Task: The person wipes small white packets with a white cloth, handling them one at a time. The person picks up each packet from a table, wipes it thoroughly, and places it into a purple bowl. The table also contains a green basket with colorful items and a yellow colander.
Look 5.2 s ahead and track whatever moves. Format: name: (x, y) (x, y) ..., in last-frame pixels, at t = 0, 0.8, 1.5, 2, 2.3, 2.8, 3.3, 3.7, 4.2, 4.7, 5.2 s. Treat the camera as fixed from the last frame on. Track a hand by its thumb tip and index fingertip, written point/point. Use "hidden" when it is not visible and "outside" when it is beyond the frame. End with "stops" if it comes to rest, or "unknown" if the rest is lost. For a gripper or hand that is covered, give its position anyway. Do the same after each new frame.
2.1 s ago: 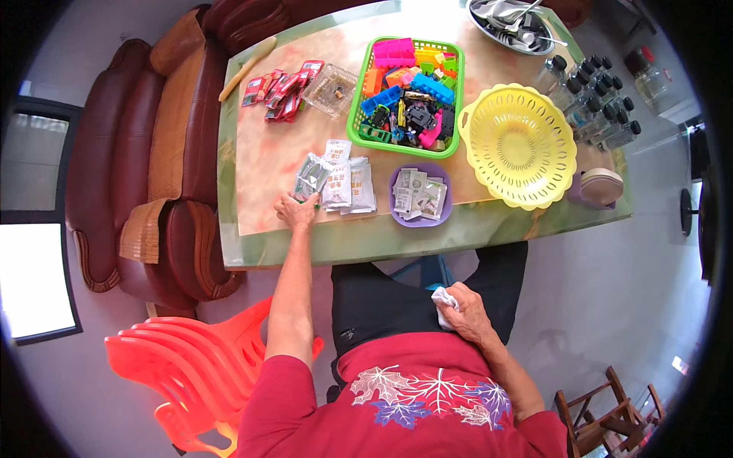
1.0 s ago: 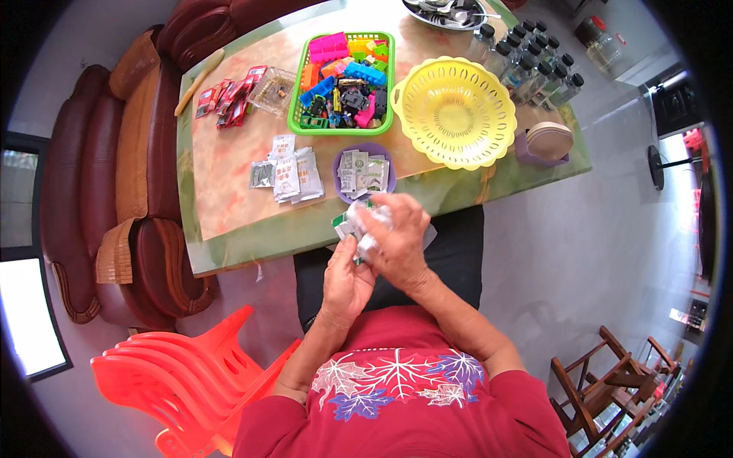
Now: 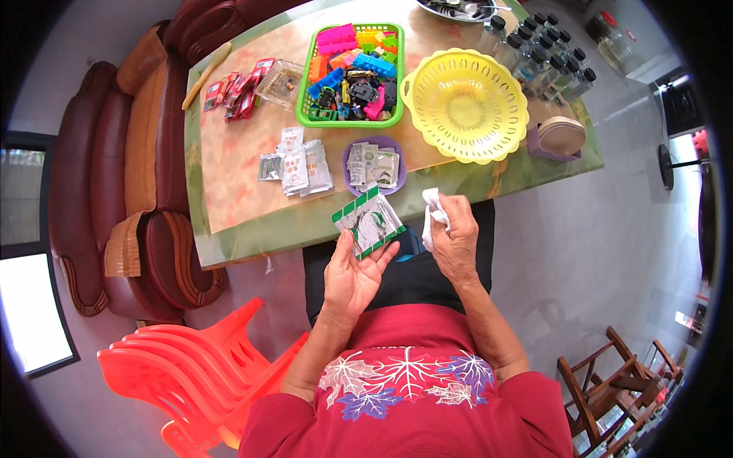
white cloth: (433, 216) (389, 275) (404, 235) (419, 236) (374, 225) (360, 240) (396, 224) (361, 268) (388, 244) (368, 225) (379, 275)
green-edged silver packet: (369, 223) (375, 233) (381, 227) (365, 231) (362, 238) (368, 225) (370, 241) (360, 234) (361, 239) (361, 245) (366, 232)
left hand: (341, 232)/(363, 214) (360, 238)/(365, 221) (351, 232)/(378, 231) (355, 231)/(369, 212) (352, 236)/(371, 221) (345, 233)/(369, 215) (346, 234)/(371, 217) (335, 230)/(361, 210) (350, 236)/(364, 221) (332, 231)/(366, 219) (360, 231)/(368, 215)
right hand: (434, 217)/(433, 192) (396, 287)/(384, 269) (406, 242)/(405, 223) (411, 244)/(416, 219) (380, 248)/(372, 219) (367, 260)/(360, 233) (398, 232)/(398, 200) (372, 283)/(362, 266) (394, 255)/(388, 235) (379, 241)/(366, 214) (392, 284)/(375, 266)

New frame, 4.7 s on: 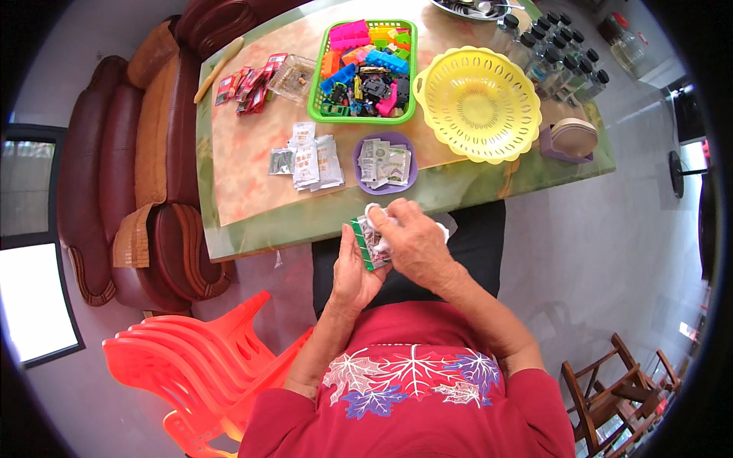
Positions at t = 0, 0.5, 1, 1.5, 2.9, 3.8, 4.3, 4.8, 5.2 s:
white cloth: (378, 222) (387, 273) (418, 272) (418, 269) (406, 248) (421, 235) (386, 209) (379, 219) (388, 253)
green-edged silver packet: (370, 242) (375, 229) (393, 172) (394, 163) (387, 165) stops
small silver packet: (281, 161) (281, 161) (281, 161) (281, 161) (314, 215) (372, 212) (373, 227) (360, 220) (358, 226)
left hand: (341, 226)/(376, 216) (370, 227)/(378, 212) (385, 169)/(375, 161) (389, 175)/(376, 154) (325, 222)/(312, 216) (345, 216)/(390, 203) (359, 223)/(380, 206) (346, 222)/(364, 205) (345, 223)/(363, 207)
right hand: (389, 238)/(376, 210) (400, 281)/(384, 263) (421, 282)/(413, 263) (425, 279)/(416, 261) (415, 262)/(401, 236) (363, 258)/(348, 226) (398, 224)/(393, 193) (384, 239)/(383, 211) (394, 248)/(381, 220)

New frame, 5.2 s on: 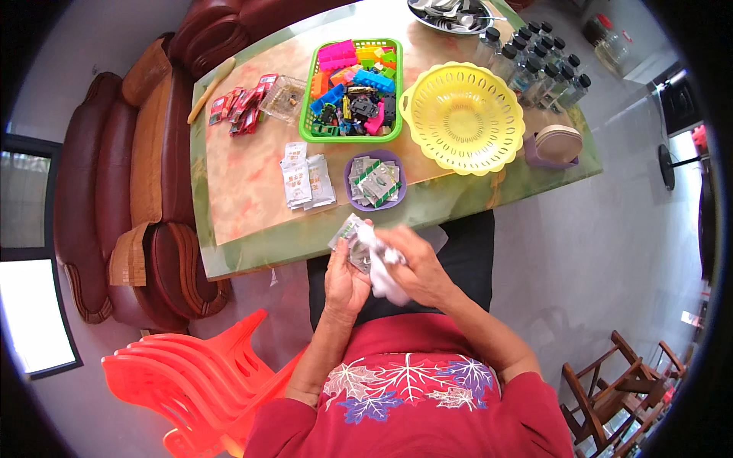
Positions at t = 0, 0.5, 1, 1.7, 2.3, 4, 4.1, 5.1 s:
white cloth: (383, 266) (367, 268) (375, 255) (395, 249) (389, 236) (371, 242) (370, 241) (457, 262)
small silver packet: (353, 240) (371, 239) (362, 239) (385, 243) (377, 253) (368, 238) (380, 231) (369, 187)
left hand: (340, 238)/(356, 222) (348, 240)/(373, 226) (360, 243)/(365, 230) (360, 246)/(373, 242) (356, 239)/(373, 222) (359, 239)/(369, 226) (359, 238)/(370, 226) (361, 191)/(351, 180)
right hand: (388, 260)/(374, 235) (375, 285)/(362, 268) (382, 278)/(374, 261) (399, 254)/(400, 245) (394, 261)/(390, 229) (389, 256)/(380, 231) (386, 255)/(377, 230) (457, 261)/(457, 248)

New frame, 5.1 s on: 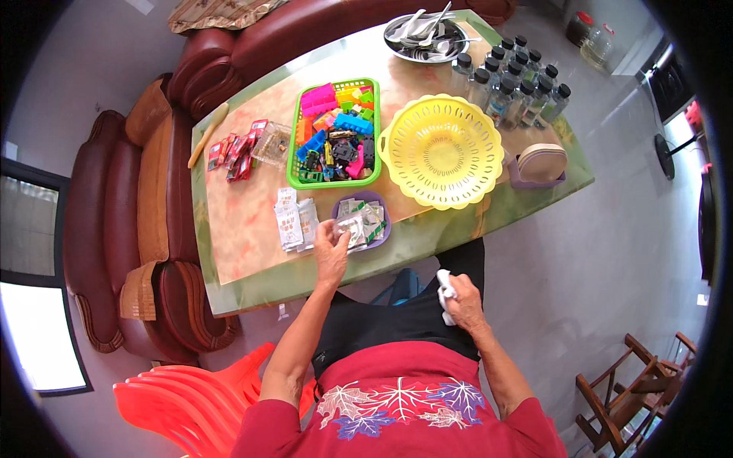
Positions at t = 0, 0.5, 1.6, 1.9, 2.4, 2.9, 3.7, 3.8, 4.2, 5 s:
white cloth: (446, 293) (460, 287) (459, 282) (387, 246) (379, 247) (362, 247) (374, 271) (370, 284) (347, 292) (386, 264)
small silver packet: (350, 231) (369, 214) stops
white packet with orange print: (289, 226) (289, 226) (287, 243) (347, 265) (357, 269) (351, 274) (340, 267) (344, 268) (350, 264) (361, 256)
left hand: (348, 233)/(338, 223) (373, 221)/(355, 207) (287, 252)/(285, 239) (345, 275)/(346, 249) (344, 267)/(362, 249) (339, 270)/(358, 252) (331, 268)/(345, 252) (336, 268)/(353, 253) (333, 269)/(355, 253) (355, 278)/(343, 256)
right hand: (446, 292)/(446, 280) (460, 276)/(459, 270) (460, 268)/(457, 262) (390, 257)/(389, 233) (381, 267)/(377, 239) (370, 269)/(360, 241) (381, 292)/(373, 263) (381, 298)/(371, 274) (359, 299)/(347, 280) (377, 275)/(379, 261)

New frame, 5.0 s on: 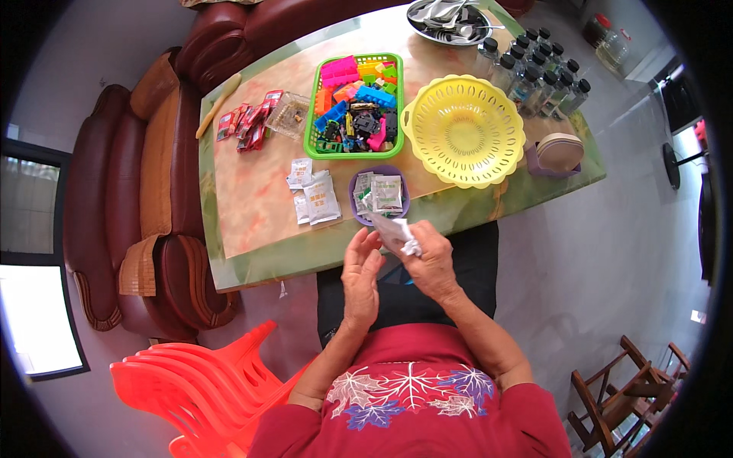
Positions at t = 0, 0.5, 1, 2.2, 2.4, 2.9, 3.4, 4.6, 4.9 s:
white cloth: (408, 239) (383, 232) (364, 242) (373, 277) (374, 231) (397, 305) (421, 265) (413, 258) (385, 264)
white packet with orange print: (387, 228) (367, 250) (366, 259) (368, 249) (373, 261) (363, 249) (377, 261) (374, 258) (373, 253)
left hand: (375, 252)/(362, 229) (349, 245)/(370, 227) (339, 244)/(373, 226) (355, 242)/(366, 224) (348, 243)/(376, 227) (324, 237)/(351, 216) (341, 242)/(377, 228) (356, 243)/(379, 229) (359, 245)/(385, 233)
right hand: (398, 250)/(401, 236) (386, 254)/(383, 227) (374, 259)/(368, 233) (387, 282)/(374, 266) (382, 255)/(378, 221) (400, 314)/(380, 297) (412, 272)/(406, 247) (404, 266)/(402, 241) (391, 278)/(382, 251)

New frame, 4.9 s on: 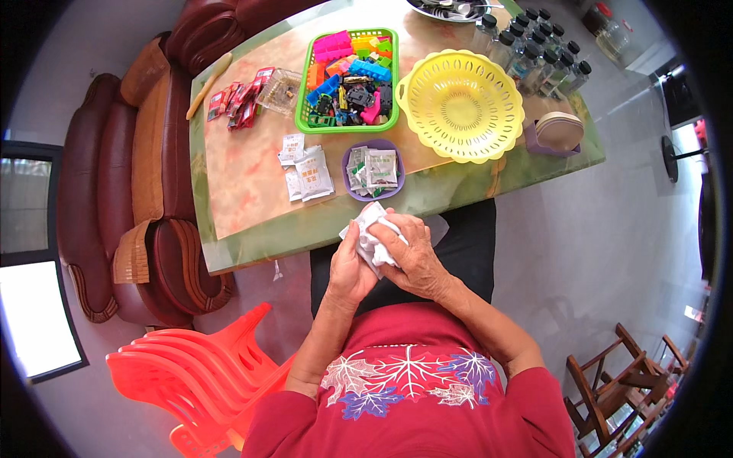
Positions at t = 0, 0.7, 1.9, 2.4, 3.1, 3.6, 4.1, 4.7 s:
white cloth: (379, 240) (366, 232) (422, 211) (371, 293) (422, 268) (430, 264) (430, 263) (428, 256)
white packet with orange print: (366, 229) (367, 214) (373, 241) (342, 251) (380, 169) (383, 169) stops
white packet with orange print: (314, 173) (314, 173) (314, 173) (314, 173) (314, 173) (314, 173) (312, 170) (318, 202)
left hand: (353, 222)/(380, 209) (337, 220)/(380, 206) (348, 221)/(362, 215) (336, 216)/(354, 225) (361, 158)/(359, 152) (378, 176)/(362, 157) (323, 181)/(292, 178) (321, 209)/(314, 193)
right hand: (385, 255)/(376, 226) (371, 250)/(360, 229) (412, 223)/(405, 196) (377, 306)/(356, 287) (424, 279)/(418, 259) (432, 272)/(425, 251) (433, 271)/(426, 249) (427, 264)/(422, 241)

